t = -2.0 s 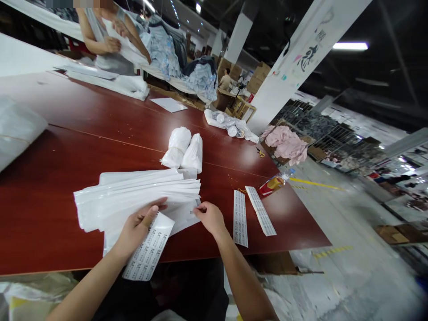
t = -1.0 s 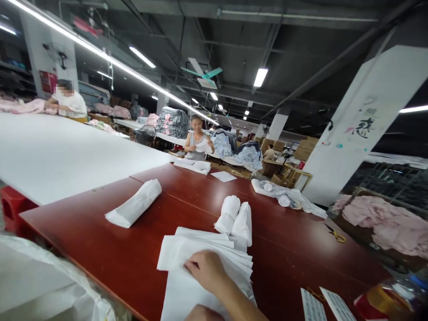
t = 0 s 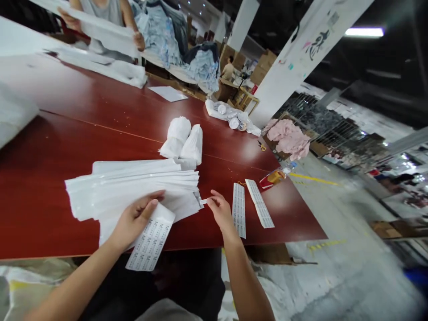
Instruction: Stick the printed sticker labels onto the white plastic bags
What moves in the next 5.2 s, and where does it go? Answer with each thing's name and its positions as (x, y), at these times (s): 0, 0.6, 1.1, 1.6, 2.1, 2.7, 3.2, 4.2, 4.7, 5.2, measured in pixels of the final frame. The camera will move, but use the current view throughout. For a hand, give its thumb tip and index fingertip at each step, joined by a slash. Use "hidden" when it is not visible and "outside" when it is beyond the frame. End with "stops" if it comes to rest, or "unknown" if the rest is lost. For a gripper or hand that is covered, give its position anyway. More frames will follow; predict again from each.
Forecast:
printed sticker label sheet: (151, 239) (149, 239) (164, 261) (166, 256) (170, 259) (167, 236) (168, 227) (156, 228) (156, 246) (161, 259)
left hand: (159, 200)/(164, 195) (158, 200)/(164, 199) (172, 240)/(175, 242) (169, 239)/(172, 242) (168, 233)/(173, 235) (166, 202)/(162, 206) (166, 204)/(165, 203) (156, 199)/(160, 202) (166, 214)/(168, 218) (172, 225)/(172, 228)
right hand: (209, 198)/(207, 199) (194, 207)/(190, 203) (181, 209)/(179, 209) (182, 200)/(183, 203) (112, 193)/(117, 196) (172, 207)/(168, 198) (175, 208)/(172, 203) (188, 198)/(192, 196) (187, 197)/(184, 200) (133, 203)/(141, 205)

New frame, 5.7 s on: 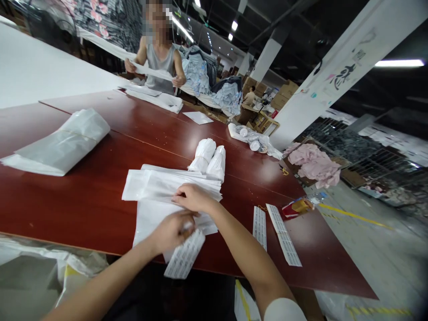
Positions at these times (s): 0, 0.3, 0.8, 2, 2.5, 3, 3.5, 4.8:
printed sticker label sheet: (185, 255) (184, 240) (182, 234) (182, 282) (181, 243) (178, 240) (177, 237) (185, 239)
left hand: (194, 228)/(196, 230) (192, 213)/(192, 218) (188, 205)/(192, 203) (197, 250)/(194, 253) (187, 212)/(188, 220) (186, 208)/(183, 220) (182, 206)/(186, 202) (191, 213)/(189, 222)
right hand: (175, 199)/(179, 203) (195, 221)/(192, 216) (230, 217)/(229, 218) (163, 220)/(164, 218) (190, 222)/(187, 215) (197, 231)/(197, 232) (215, 230)/(215, 232) (195, 198)/(196, 203)

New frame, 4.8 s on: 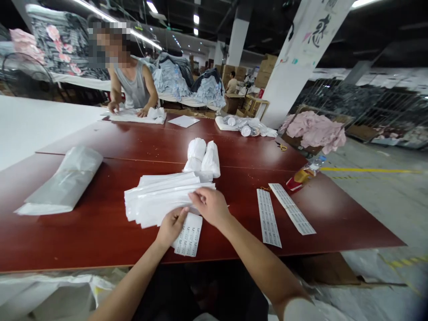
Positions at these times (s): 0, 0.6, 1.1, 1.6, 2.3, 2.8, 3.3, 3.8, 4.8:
printed sticker label sheet: (189, 235) (187, 238) (191, 249) (192, 242) (196, 240) (195, 239) (194, 248) (201, 278) (206, 274)
fanned stack of white plastic bags: (164, 198) (170, 199) (169, 199) (169, 200) (169, 200) (169, 200) (169, 200) (168, 206) (174, 209)
left hand: (188, 211)/(191, 219) (188, 215)/(188, 219) (201, 219)/(194, 231) (197, 214)/(191, 227) (195, 213)/(195, 220) (191, 212)/(188, 224) (196, 216)/(197, 226) (205, 246)/(204, 254) (204, 243)/(204, 250)
right hand: (187, 196)/(191, 201) (212, 210)/(206, 209) (210, 206)/(205, 202) (198, 221)/(196, 220) (228, 217)/(225, 218) (223, 216)/(227, 209) (218, 215)/(213, 217) (206, 215)/(206, 216) (208, 221)/(206, 223)

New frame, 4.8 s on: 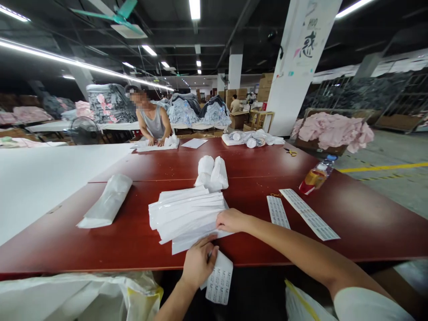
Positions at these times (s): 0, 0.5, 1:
right hand: (219, 228)/(218, 231) (227, 227)/(227, 231) (231, 226)/(230, 229)

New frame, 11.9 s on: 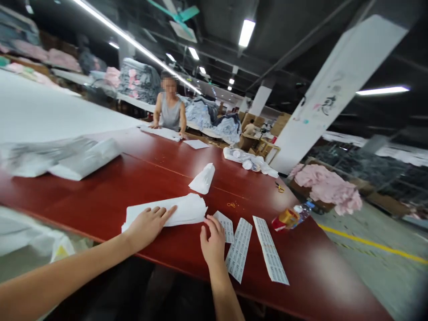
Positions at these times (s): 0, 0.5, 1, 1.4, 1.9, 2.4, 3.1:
printed sticker label sheet: (225, 226) (225, 226) (225, 226) (225, 226) (225, 226) (220, 224) (161, 258)
bundle of white plastic bags: (167, 212) (157, 223) (143, 221) (146, 221) (148, 216) (151, 215) (143, 210)
left hand: (160, 222)/(176, 207) (162, 208)/(166, 214) (163, 218)/(164, 210) (174, 208)/(173, 203) (188, 197)/(181, 198) (175, 233)/(183, 214) (166, 220)/(170, 219)
right hand: (206, 227)/(204, 219) (186, 212)/(195, 200) (180, 203)/(186, 194) (186, 214)/(195, 202) (185, 218)/(183, 212) (224, 216)/(224, 205) (167, 227)/(170, 220)

